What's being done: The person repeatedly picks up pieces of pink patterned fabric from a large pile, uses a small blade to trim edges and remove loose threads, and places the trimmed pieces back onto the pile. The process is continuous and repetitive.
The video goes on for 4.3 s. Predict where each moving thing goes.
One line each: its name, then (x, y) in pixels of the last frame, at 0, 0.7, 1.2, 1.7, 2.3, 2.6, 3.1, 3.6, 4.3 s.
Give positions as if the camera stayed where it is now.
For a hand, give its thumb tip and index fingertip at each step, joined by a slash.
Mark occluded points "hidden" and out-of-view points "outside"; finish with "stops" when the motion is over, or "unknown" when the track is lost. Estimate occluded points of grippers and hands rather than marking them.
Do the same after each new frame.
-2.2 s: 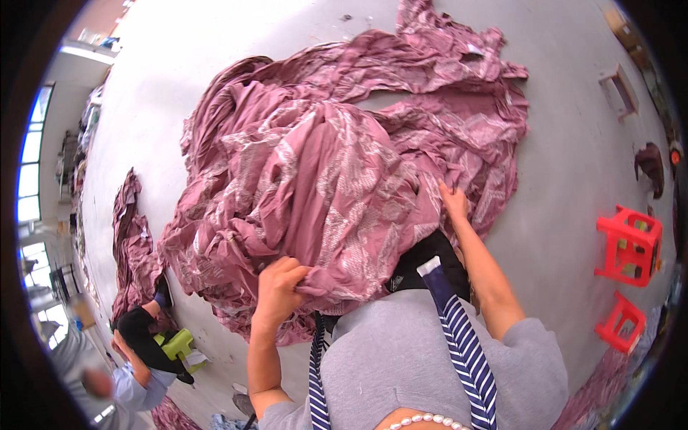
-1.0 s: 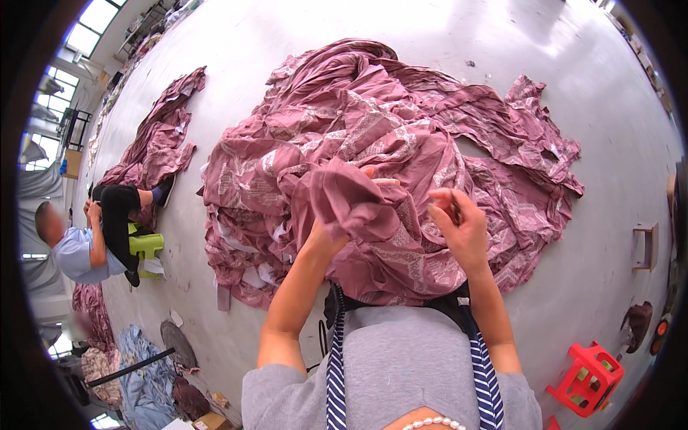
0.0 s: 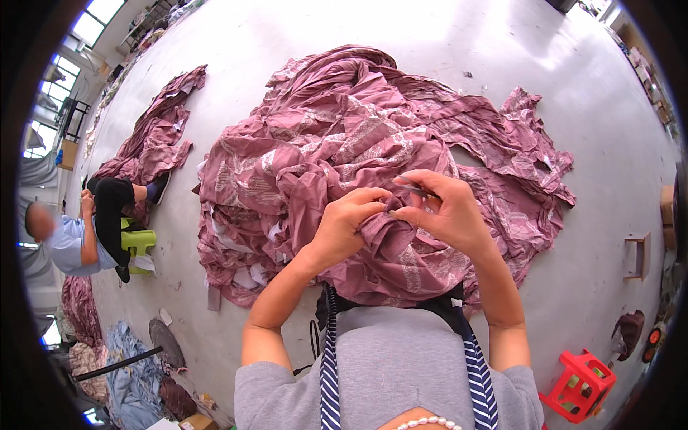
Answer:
small black thread snips: (423, 191) (433, 184) (434, 183) (421, 209) (416, 205) (413, 211) (407, 212) (450, 194) (422, 210)
left hand: (368, 227)/(388, 205) (387, 212)/(384, 198) (375, 215)/(374, 212) (360, 199)/(353, 199) (369, 211)/(362, 209) (374, 220)/(370, 216) (380, 206)/(378, 206) (366, 185)/(366, 184) (379, 190)/(388, 195)
right hand: (400, 211)/(407, 187) (405, 182)/(409, 192) (416, 185)/(419, 188) (409, 213)/(414, 203) (413, 208)/(416, 201) (414, 214)/(420, 209) (389, 227)/(404, 208) (428, 193)/(426, 201) (421, 218)/(435, 204)

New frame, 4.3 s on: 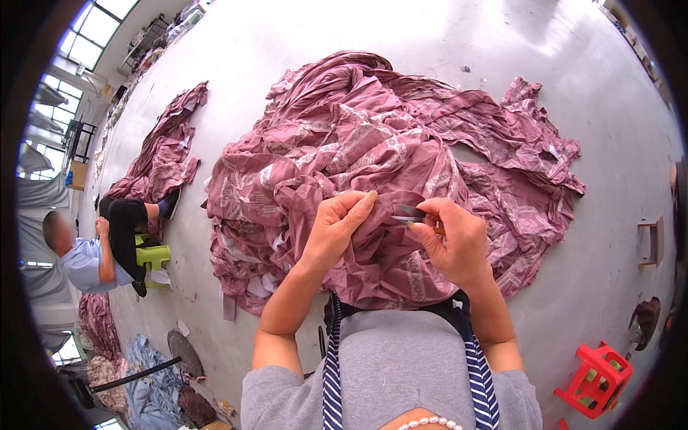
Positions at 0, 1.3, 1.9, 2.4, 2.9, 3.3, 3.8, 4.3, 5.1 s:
small black thread snips: (413, 215) (440, 195) (496, 195) (507, 211) (487, 208) (394, 198) (313, 209) (294, 172) (506, 213)
pink patterned fabric piece: (387, 236) (397, 231) (426, 197) (406, 166) (384, 135) (336, 194) (309, 193) (323, 181) (314, 201)
left hand: (370, 198)/(381, 201) (373, 202)/(383, 205) (383, 226)/(388, 194) (377, 209)/(398, 187) (308, 189)/(304, 158) (270, 204)/(264, 192) (247, 221)/(238, 215) (252, 208)/(244, 203) (237, 186)/(227, 170)
right hand: (411, 223)/(426, 208) (414, 212)/(430, 189) (486, 182)/(486, 189) (502, 198)/(499, 205) (481, 200)/(481, 204) (383, 202)/(393, 168) (315, 218)/(311, 202) (298, 177)/(297, 165) (498, 206)/(491, 218)

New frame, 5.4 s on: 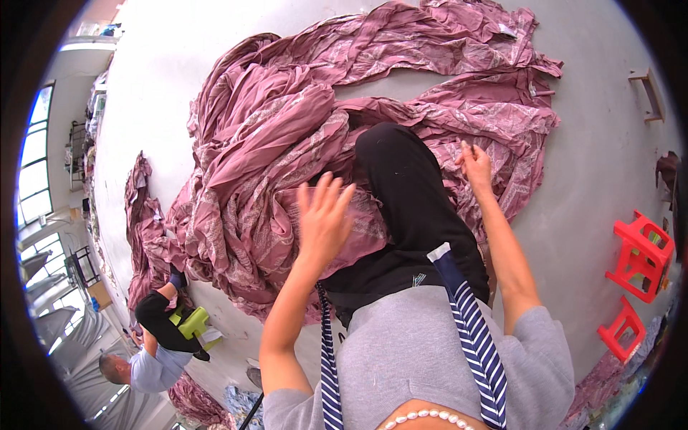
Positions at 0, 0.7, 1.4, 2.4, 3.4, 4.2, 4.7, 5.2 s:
small black thread snips: (472, 152) (419, 173) (342, 206) (316, 288) (316, 264) (316, 248) (315, 242) (318, 264)
pink patterned fabric piece: (269, 199) (269, 214) (278, 224) (279, 227) (275, 236) (284, 238) (286, 232) (288, 227)
left hand: (340, 213)/(341, 191) (286, 268)/(282, 262) (288, 266)/(284, 262) (290, 255)/(288, 245) (285, 275)/(282, 269) (292, 286)/(296, 277) (290, 281)/(293, 266) (294, 280)/(298, 264)
right hand: (464, 143)/(462, 157) (390, 212)/(393, 211) (336, 216)/(335, 201) (322, 274)/(306, 270) (308, 279)/(310, 257) (302, 266)/(312, 265) (309, 252)/(314, 236) (323, 271)/(324, 255)

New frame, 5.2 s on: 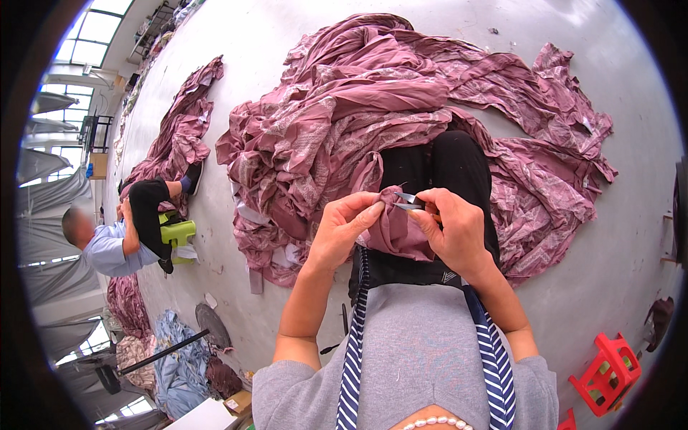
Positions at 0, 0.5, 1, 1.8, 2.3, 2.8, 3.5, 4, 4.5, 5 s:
small black thread snips: (413, 202) (411, 202) (413, 201) hidden hidden (540, 211) (489, 188) (422, 273) (435, 208) (443, 130)
pink patterned fabric piece: (355, 177) (355, 175) (354, 176) (315, 123) stops
pink patterned fabric piece with pale lining: (544, 193) (544, 193) (544, 193) (535, 203) (536, 196) (560, 208) (410, 194) (418, 196) (403, 200) (413, 193)
left hand: (376, 208)/(385, 197) (376, 211)/(387, 197) (373, 214)/(383, 201) (217, 226)/(199, 228) (270, 186)/(265, 175) (498, 235)/(504, 231) (296, 220)/(288, 207) (390, 242)/(383, 238) (378, 257)/(370, 251) (421, 227)/(414, 206)
right hand: (412, 211)/(423, 197) (411, 210)/(420, 200) (412, 206)/(423, 197) (529, 189)/(531, 188) (537, 204)/(539, 208) (516, 217)/(515, 215) (474, 188)/(470, 188) (429, 278)/(425, 269) (441, 181)/(444, 182) (432, 139)/(437, 147)

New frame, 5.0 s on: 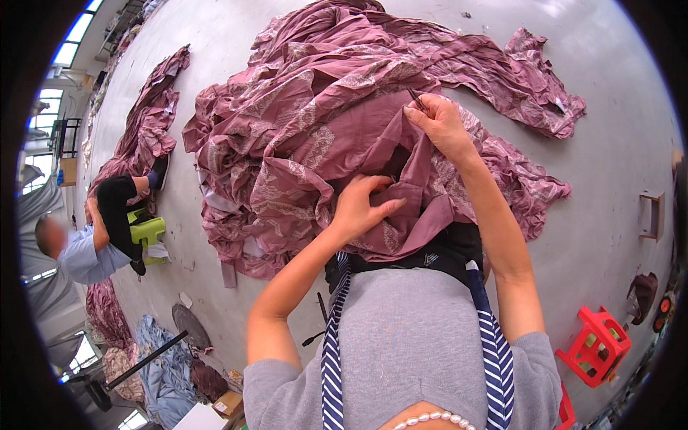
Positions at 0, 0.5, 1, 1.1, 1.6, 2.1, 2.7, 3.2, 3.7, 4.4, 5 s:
small black thread snips: (417, 101) (433, 113) (396, 191) (394, 192) (395, 194) (482, 165) (487, 107) (437, 135) (376, 171) (370, 116) (374, 158)
pink patterned fabric piece with pale lining: (387, 167) (390, 168) (381, 169) (380, 169) (378, 170) (393, 178) (394, 170) (381, 162) (354, 170) (362, 175) (356, 180)
left hand: (397, 202)/(388, 181) (386, 188)/(387, 191) (378, 189)/(376, 195) (379, 190)/(377, 196) (372, 182)/(369, 192) (366, 204)/(362, 186) (346, 212)/(359, 204) (319, 174)/(333, 162) (323, 163)/(335, 153) (349, 163)/(361, 167) (342, 147)/(356, 152)
right hand: (406, 110)/(411, 118) (420, 121)/(424, 128) (400, 198)/(416, 184) (399, 199)/(414, 187) (400, 210)/(404, 186) (459, 170)/(465, 170) (467, 114)/(471, 120) (438, 93)/(444, 91) (387, 167)/(376, 151) (358, 127)/(369, 123) (359, 166)/(364, 160)

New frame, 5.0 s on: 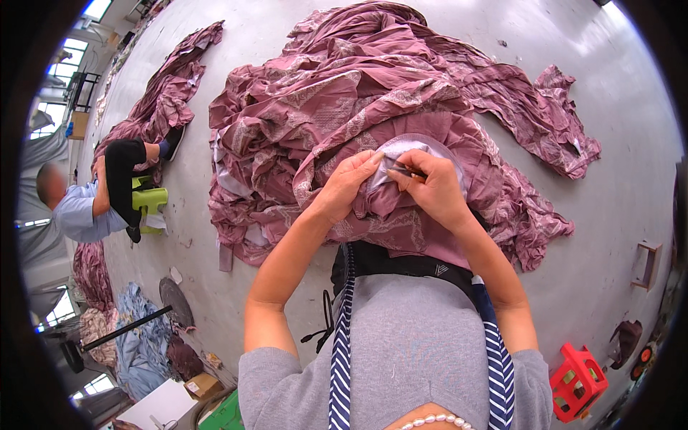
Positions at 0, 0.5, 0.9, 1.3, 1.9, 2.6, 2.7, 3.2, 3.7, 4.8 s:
small black thread snips: (406, 169) (425, 153) (418, 181) (408, 179) (392, 197) (385, 198) (389, 195) (386, 199) (398, 193) (408, 186)
pink patterned fabric piece with pale lining: (392, 188) (394, 187) (395, 186) (392, 189) (395, 182) (391, 182) (391, 182) (390, 175) (393, 181) (441, 162)
left hand: (377, 153)/(390, 160) (384, 168)/(393, 170) (378, 157)/(392, 163) (381, 162)/(393, 167) (375, 156)/(387, 160) (377, 155)/(389, 160) (378, 157)/(390, 163) (377, 157)/(386, 165) (373, 156)/(383, 160) (388, 213)/(392, 166)
right hand: (391, 175)/(396, 169) (407, 161)/(407, 167) (419, 187)/(430, 177) (402, 185)/(414, 176) (394, 207)/(405, 189) (386, 207)/(402, 195) (390, 205)/(403, 192) (385, 200)/(385, 188) (396, 204)/(407, 184) (397, 186)/(401, 174)

